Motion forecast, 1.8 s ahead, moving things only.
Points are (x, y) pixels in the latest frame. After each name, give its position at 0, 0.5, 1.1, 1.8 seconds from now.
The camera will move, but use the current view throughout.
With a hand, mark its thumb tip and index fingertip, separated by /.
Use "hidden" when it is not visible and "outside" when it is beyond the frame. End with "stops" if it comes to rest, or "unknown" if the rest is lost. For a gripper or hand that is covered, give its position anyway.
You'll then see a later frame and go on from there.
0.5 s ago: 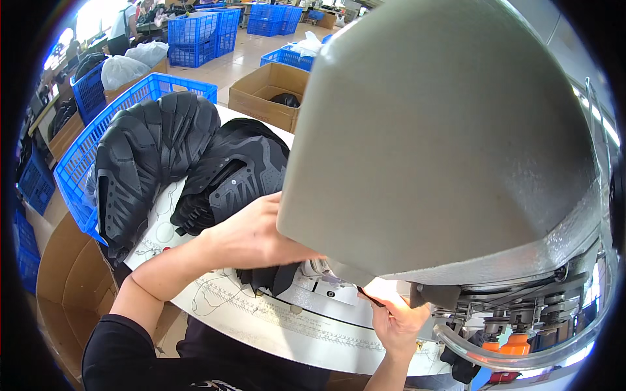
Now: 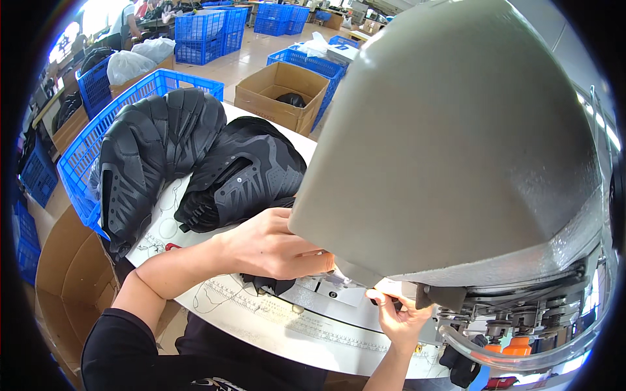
left hand: (319, 254)/(318, 250) (315, 253)/(325, 247) (316, 247)/(330, 238) (325, 307)/(340, 296)
right hand: (376, 292)/(375, 293) (381, 285)/(387, 284) (381, 280)/(385, 277) (355, 351)/(371, 343)

